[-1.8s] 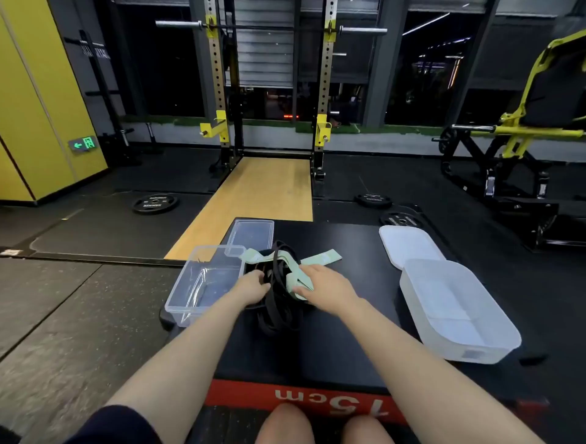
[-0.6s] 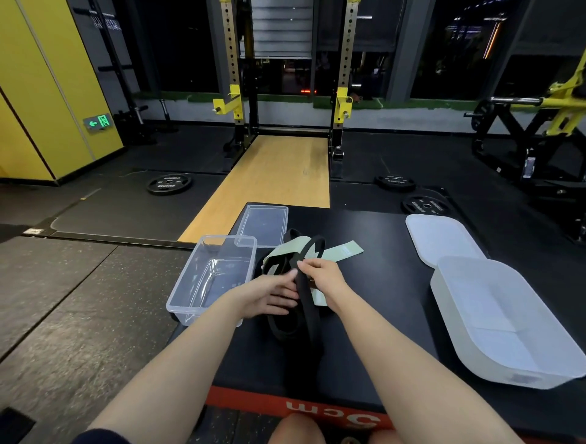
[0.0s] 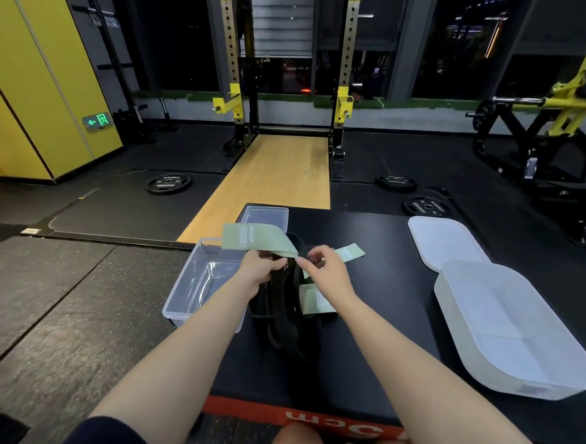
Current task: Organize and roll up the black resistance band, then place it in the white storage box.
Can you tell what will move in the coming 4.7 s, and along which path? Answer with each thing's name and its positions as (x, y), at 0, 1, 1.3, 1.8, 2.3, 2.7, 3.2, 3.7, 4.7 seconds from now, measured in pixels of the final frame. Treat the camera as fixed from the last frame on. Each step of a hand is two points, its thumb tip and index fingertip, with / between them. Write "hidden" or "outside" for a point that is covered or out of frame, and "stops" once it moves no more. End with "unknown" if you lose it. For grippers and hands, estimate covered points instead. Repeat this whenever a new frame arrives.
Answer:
wide black resistance band: (284, 302) (276, 305) (276, 301) (293, 291) (299, 275) (293, 272) (305, 268) (309, 252) (297, 243)
light green resistance bands: (284, 249) (313, 290) stops
left hand: (286, 261)/(281, 249) (288, 260)/(294, 256) (284, 244)/(293, 264) (291, 214)/(294, 231) (281, 214)/(266, 216) (284, 196)/(294, 189) (296, 186)/(309, 174) (321, 261)/(325, 254) (297, 186)/(312, 194)
right hand: (298, 258)/(306, 254) (290, 244)/(285, 258) (292, 248)/(294, 248) (283, 251)/(288, 236) (300, 218)/(301, 207) (300, 216)/(293, 210) (302, 225)/(301, 217) (307, 199)/(304, 198) (297, 251)/(295, 238)

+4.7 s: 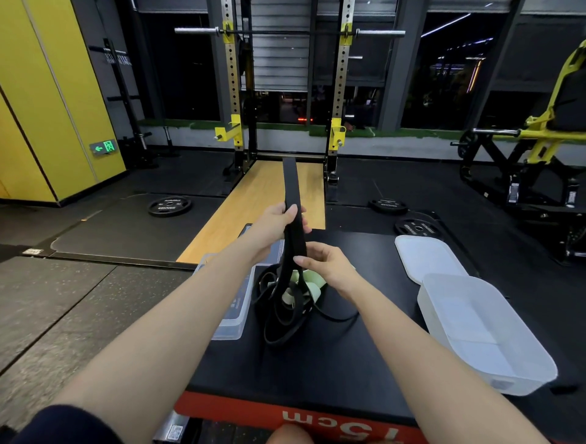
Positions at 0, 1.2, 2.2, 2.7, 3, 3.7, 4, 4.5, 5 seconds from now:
wide black resistance band: (293, 252) (294, 262) (287, 252) (292, 254) (294, 257) (295, 251) (299, 254) (300, 264) (305, 261)
left hand: (293, 205)/(305, 211) (297, 244)/(298, 240) (294, 204)/(299, 219) (291, 214)/(301, 214) (285, 209)/(297, 217) (285, 248)/(291, 243) (297, 243)/(303, 237) (306, 233)/(311, 229) (310, 204)/(315, 198)
right hand: (293, 259)/(291, 249) (284, 216)/(287, 217) (294, 220)/(300, 213) (295, 250)/(294, 242) (293, 257)/(290, 255) (287, 212)/(287, 213) (297, 201)/(298, 205) (303, 202)/(294, 215) (305, 240)/(297, 245)

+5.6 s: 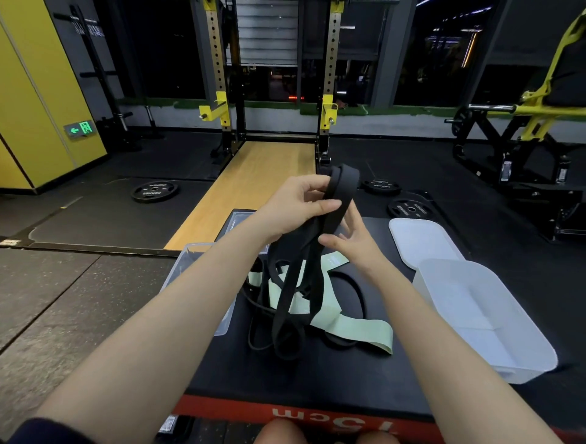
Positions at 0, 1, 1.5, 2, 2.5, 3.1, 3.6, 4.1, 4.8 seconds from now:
wide black resistance band: (313, 252) (337, 264) (359, 243) (388, 287) (404, 295) (387, 296) (378, 294) (374, 290) (372, 290)
left hand: (337, 203)/(347, 187) (332, 257)/(339, 257) (360, 224)/(363, 225) (386, 252)/(389, 257) (393, 277)/(394, 275) (349, 273)/(352, 279) (308, 288)/(314, 279) (277, 286)/(293, 282) (306, 265)/(337, 246)
right hand: (310, 238)/(333, 193) (335, 237)/(335, 233) (364, 189)/(360, 199) (385, 230)/(380, 237) (391, 256)/(398, 263) (369, 259)/(370, 248) (329, 316)/(330, 297) (334, 306)/(338, 303) (360, 271)/(358, 261)

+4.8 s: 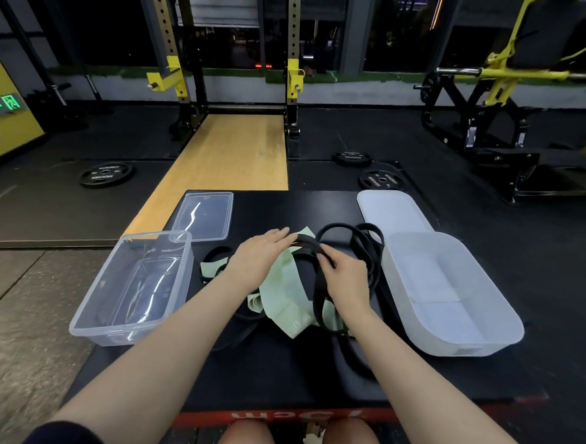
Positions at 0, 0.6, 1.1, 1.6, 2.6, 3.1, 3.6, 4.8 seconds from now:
wide black resistance band: (334, 275) (352, 279) (345, 270) (343, 264) (351, 260) (356, 274) stops
light green resistance bands: (282, 288) (282, 288) (282, 288) (296, 283) (282, 293) (268, 292) (260, 291) (215, 276)
thin black resistance band: (233, 311) (233, 311) (233, 311) (233, 311) (225, 278) (225, 287) (215, 302) (218, 285)
left hand: (261, 252)/(295, 227) (314, 284)/(324, 260) (317, 241)/(315, 244) (291, 266)/(287, 241) (263, 270)/(267, 271) (217, 252)/(223, 249) (226, 275)/(224, 258) (201, 261)/(204, 247)
right hand: (321, 254)/(319, 243) (380, 266)/(374, 239) (352, 267)/(358, 237) (344, 265)/(341, 251) (351, 304)/(347, 281) (319, 307)/(319, 286) (274, 324)/(289, 285) (223, 296)/(214, 291)

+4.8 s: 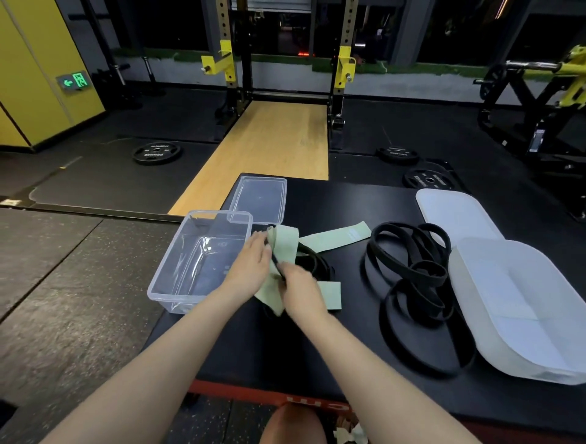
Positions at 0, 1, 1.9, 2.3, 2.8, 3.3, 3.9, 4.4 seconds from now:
wide black resistance band: (419, 284) (419, 284) (419, 284) (419, 284) (410, 284) (421, 290) (439, 277) (443, 270)
light green resistance bands: (284, 261) (298, 246) (309, 226) (325, 264) hidden hidden hidden hidden
thin black resistance band: (298, 270) (344, 291) stops
left hand: (268, 244)/(269, 230) (323, 243)/(324, 229) (286, 223)/(293, 210) (272, 238)/(285, 231) (341, 263)/(351, 258) (434, 239)/(415, 195) (454, 186)/(457, 153) (473, 148)/(468, 128)
right hand: (285, 281)/(276, 275) (339, 238)/(346, 228) (313, 221)/(308, 218) (276, 284)/(270, 274) (405, 277)/(401, 271) (427, 216)/(426, 203) (463, 179)/(474, 150) (474, 188)/(472, 165)

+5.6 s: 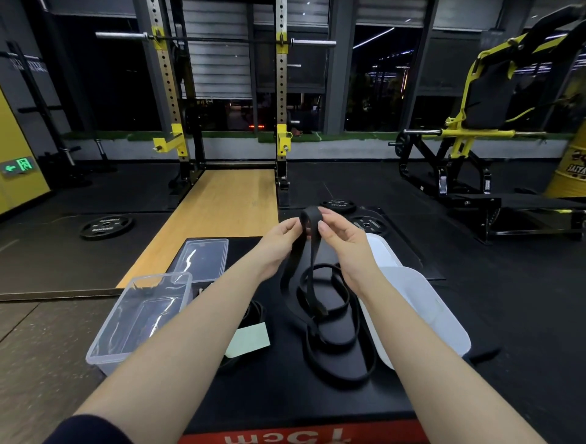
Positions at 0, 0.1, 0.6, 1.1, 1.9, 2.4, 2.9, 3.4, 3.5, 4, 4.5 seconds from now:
wide black resistance band: (320, 293) (321, 294) (316, 292) (320, 292) (330, 295) (324, 276) (314, 260) (320, 261) (315, 261) (310, 267) (308, 265)
left hand: (307, 218)/(321, 223) (306, 216)/(317, 223) (316, 224)/(315, 207) (297, 211)/(302, 203) (296, 208)/(304, 219) (313, 203)/(322, 192) (308, 190)/(327, 195) (313, 187)/(331, 199) (314, 185)/(333, 197) (318, 192)/(325, 186) (319, 192)/(323, 184)
right hand: (317, 225)/(311, 214) (320, 222)/(312, 210) (315, 194)/(308, 190) (316, 202)/(311, 188) (322, 212)/(309, 218) (323, 170)/(311, 157) (321, 149)/(314, 130) (319, 152)/(318, 131) (319, 153)/(319, 132) (311, 158)/(327, 136) (314, 162)/(311, 129)

